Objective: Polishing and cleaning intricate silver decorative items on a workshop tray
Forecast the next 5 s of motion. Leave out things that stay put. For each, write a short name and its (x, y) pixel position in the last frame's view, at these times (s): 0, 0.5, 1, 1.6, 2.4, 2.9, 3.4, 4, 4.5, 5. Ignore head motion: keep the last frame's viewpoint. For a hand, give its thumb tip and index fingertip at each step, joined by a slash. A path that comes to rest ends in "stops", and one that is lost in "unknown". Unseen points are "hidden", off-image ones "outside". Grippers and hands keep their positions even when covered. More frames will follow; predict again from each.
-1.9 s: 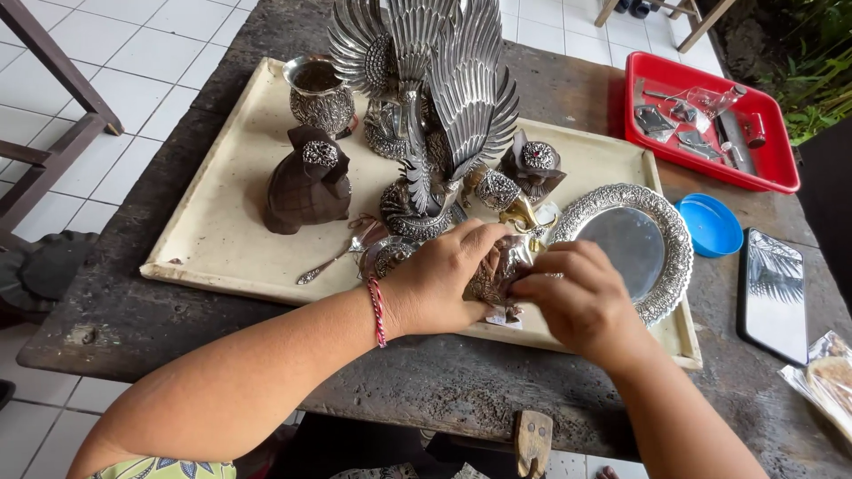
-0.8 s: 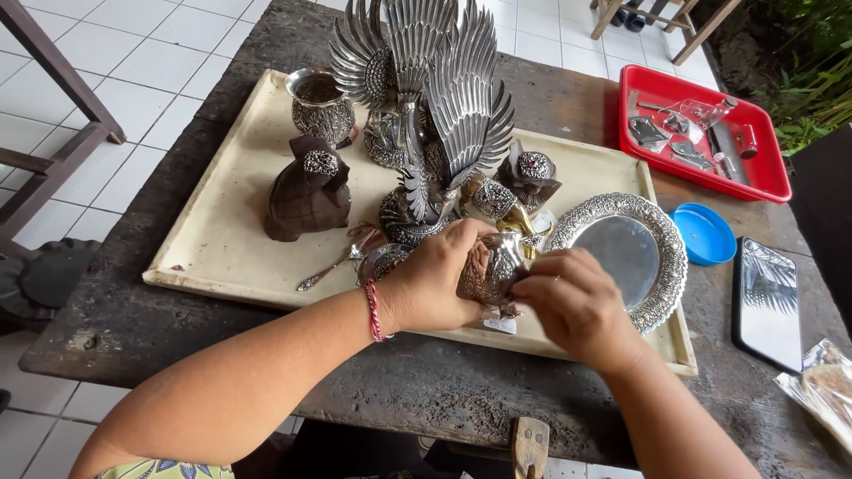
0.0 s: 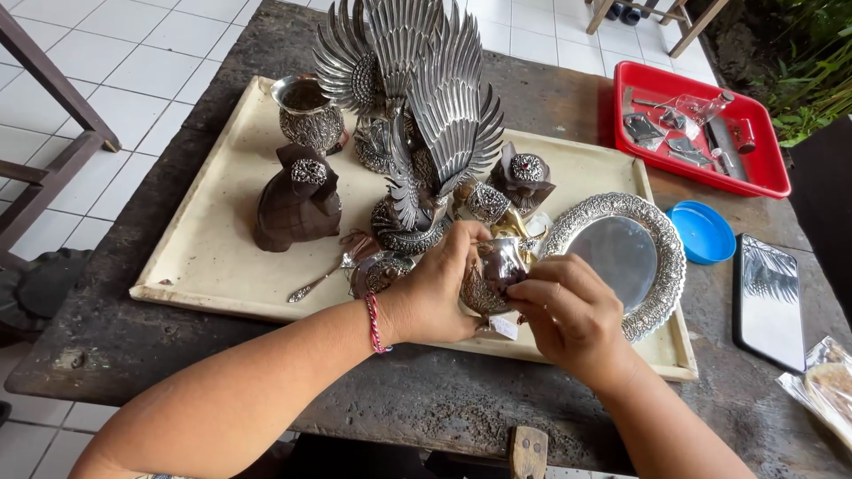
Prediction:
small ornate silver pot: (493, 277) (504, 289) (501, 291) (499, 282) (505, 291) (504, 290) (499, 285) (497, 295) (499, 291) (494, 288)
small maroon polishing cloth: (506, 287) (512, 293) (512, 292) (514, 293) (521, 289) (495, 320) (509, 306) (506, 310) (517, 299) (522, 295)
left hand: (488, 319)/(493, 239) (498, 335)/(497, 262) (498, 336)/(501, 263) (493, 321)/(480, 268) (493, 329)/(488, 277) (500, 335)/(501, 264) (485, 320)/(479, 273) (490, 334)/(482, 283) (483, 323)/(488, 270) (473, 326)/(481, 259)
right hand: (510, 291)/(509, 292) (523, 302)/(515, 299) (523, 300)/(522, 297) (524, 299)/(517, 302) (529, 292)/(532, 288) (503, 336)/(496, 322) (517, 306)/(514, 314) (510, 323)/(505, 322) (524, 305)/(519, 305) (522, 300)/(522, 300)

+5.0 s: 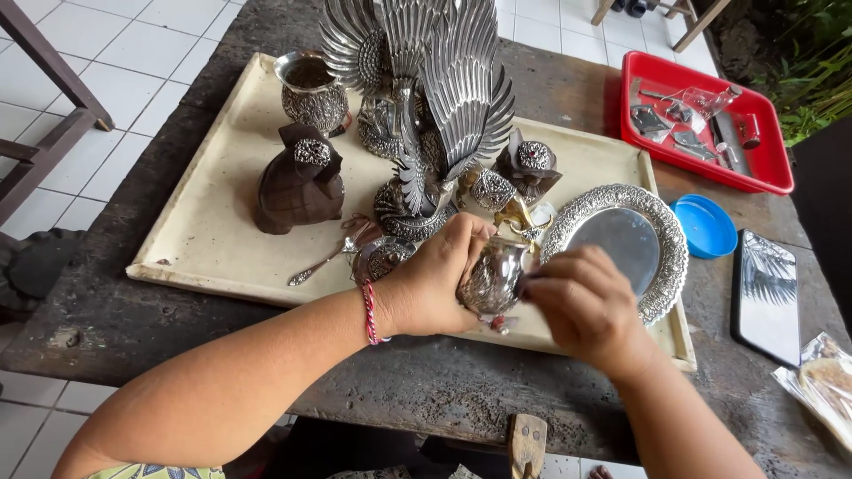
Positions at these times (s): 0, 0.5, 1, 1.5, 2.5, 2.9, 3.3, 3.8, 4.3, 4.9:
small ornate silver pot: (495, 277) (496, 278) (499, 275) (497, 278) (497, 279) (497, 277) (501, 276) (510, 273) (511, 282) (514, 285)
small maroon polishing cloth: (524, 283) (495, 307) (514, 289) (512, 289) (513, 287) (509, 289) (502, 290) (492, 301) (523, 283) (518, 301)
left hand: (473, 314)/(483, 246) (487, 319)/(490, 247) (468, 307)/(483, 250) (464, 305)/(482, 256) (472, 311)/(484, 254) (478, 319)/(484, 254) (483, 313)/(482, 257) (506, 317)/(493, 254) (506, 320)/(504, 251) (523, 332)/(509, 257)
right hand: (524, 288)/(524, 289) (496, 324)/(490, 314) (520, 294)/(520, 290) (516, 298)/(515, 297) (518, 295)/(520, 288) (512, 293)/(513, 288) (505, 303)/(504, 294) (507, 325)/(491, 307) (533, 298)/(530, 280) (537, 328)/(509, 308)

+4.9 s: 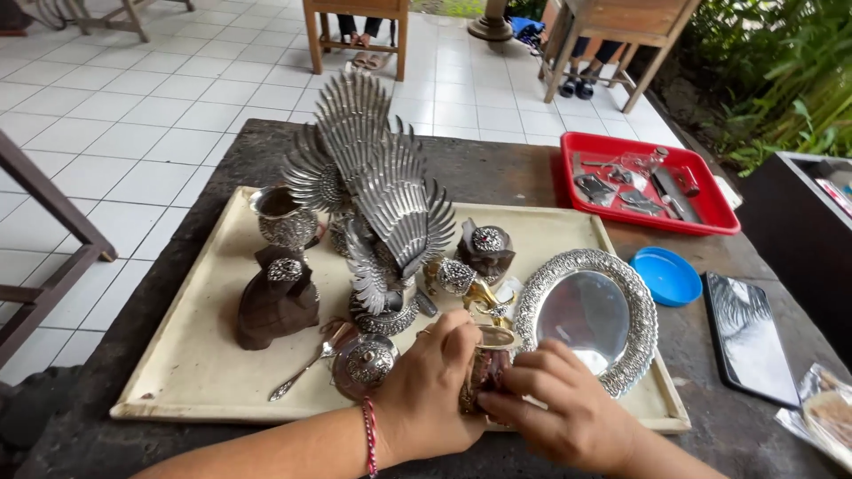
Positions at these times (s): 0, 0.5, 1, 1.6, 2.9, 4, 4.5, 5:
small ornate silver pot: (487, 370) (483, 368) (482, 362) (479, 362) (506, 374) (492, 369) (495, 370) (487, 369)
small maroon polishing cloth: (487, 389) (504, 362) (468, 394) (499, 356) (499, 389) (481, 361) (493, 375) (484, 364)
left hand: (505, 417)/(476, 343) (473, 409)/(465, 356) (477, 398)/(458, 350) (476, 405)/(450, 359) (506, 401)/(484, 398) (493, 382)/(488, 380) (499, 377)/(483, 378) (506, 371)/(460, 382)
right hand: (509, 414)/(481, 396) (523, 371)/(505, 356) (496, 425)/(468, 397) (511, 363)/(499, 349) (524, 393)/(497, 355) (521, 465)/(517, 396) unknown

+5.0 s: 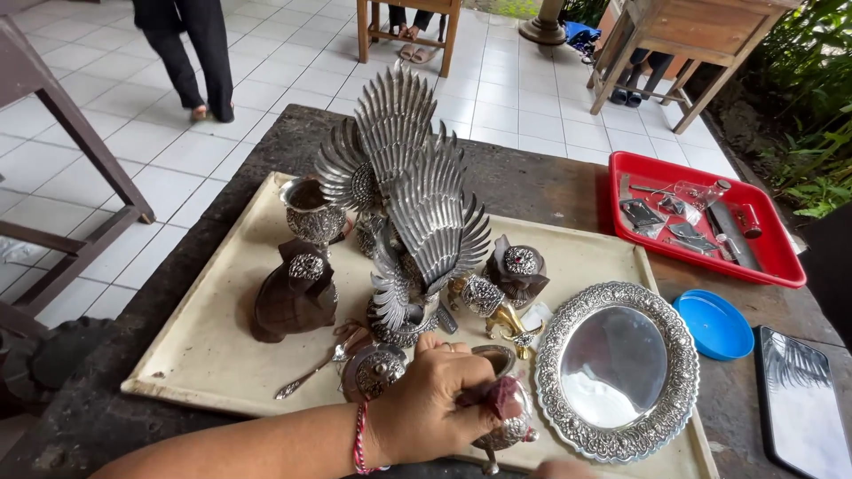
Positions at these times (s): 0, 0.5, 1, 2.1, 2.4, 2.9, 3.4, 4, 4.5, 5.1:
small ornate silver pot: (501, 402) (493, 393) (489, 393) (494, 390) (485, 384) (492, 388) stops
small maroon polishing cloth: (498, 397) (506, 420) (506, 409) (510, 421) (486, 444) (520, 406) (499, 431) (500, 436) (518, 403) (513, 414)
left hand: (521, 408)/(470, 411) (496, 449)/(480, 418) (498, 423)/(489, 400) (500, 420)/(486, 405) (488, 401)/(470, 395) (489, 402)/(470, 397) (493, 413)/(485, 395) (492, 414)/(479, 402) stops
right hand: (515, 474)/(550, 475) (500, 431)/(517, 424) (501, 423)/(504, 403) (508, 431)/(513, 412) (509, 449)/(496, 435) (526, 415)/(523, 407) (512, 433)/(503, 426) (506, 439)/(504, 428) (525, 404)/(527, 399) (522, 420)/(525, 403)

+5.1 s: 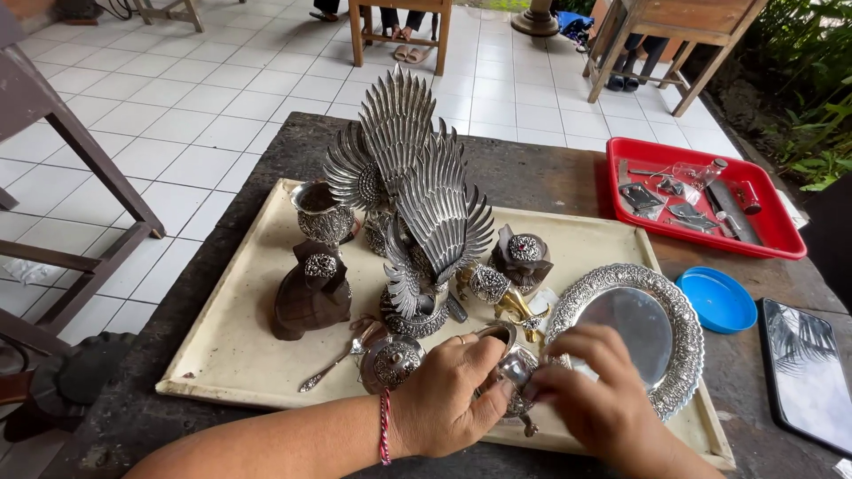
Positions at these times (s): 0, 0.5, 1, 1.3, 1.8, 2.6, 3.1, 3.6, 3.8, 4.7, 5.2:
small maroon polishing cloth: (531, 389) (522, 394) (536, 383) (533, 386) (525, 401) (523, 402) (538, 380) (522, 407) (538, 379) (528, 393) (533, 392)

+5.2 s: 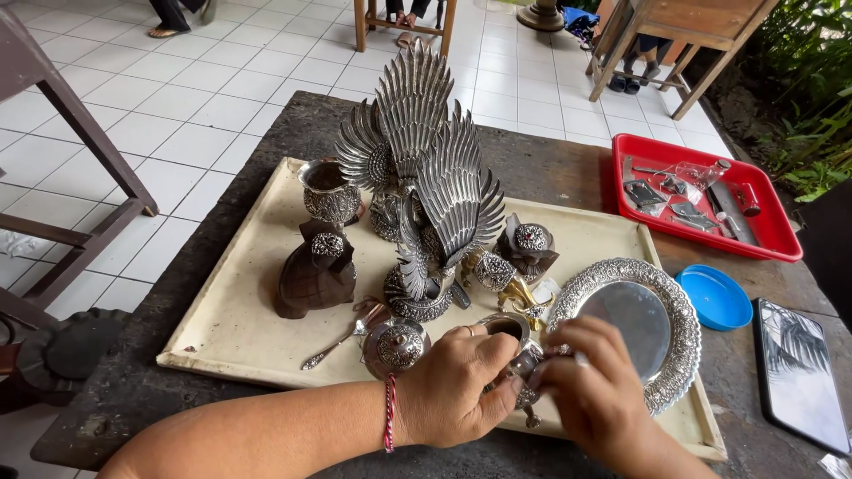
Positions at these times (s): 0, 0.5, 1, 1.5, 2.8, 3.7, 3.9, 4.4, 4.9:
small maroon polishing cloth: (535, 378) (527, 386) (547, 358) (531, 382) (539, 368) (545, 362) (529, 388) (533, 368) (542, 370)
left hand: (517, 379)/(506, 368) (520, 376)/(505, 364) (521, 381)/(512, 366) (519, 376)/(513, 360) (525, 379)/(511, 367) (539, 426)/(520, 371) (540, 420)/(522, 375) (537, 417)/(517, 368) (540, 417)/(516, 370)
right hand: (542, 384)/(540, 371) (540, 388)/(537, 378) (551, 356)/(554, 351) (538, 392)/(536, 379) (548, 372)/(547, 366) (554, 372)/(552, 360) (544, 394)/(536, 377) (545, 384)/(540, 368) (549, 387)/(544, 371)

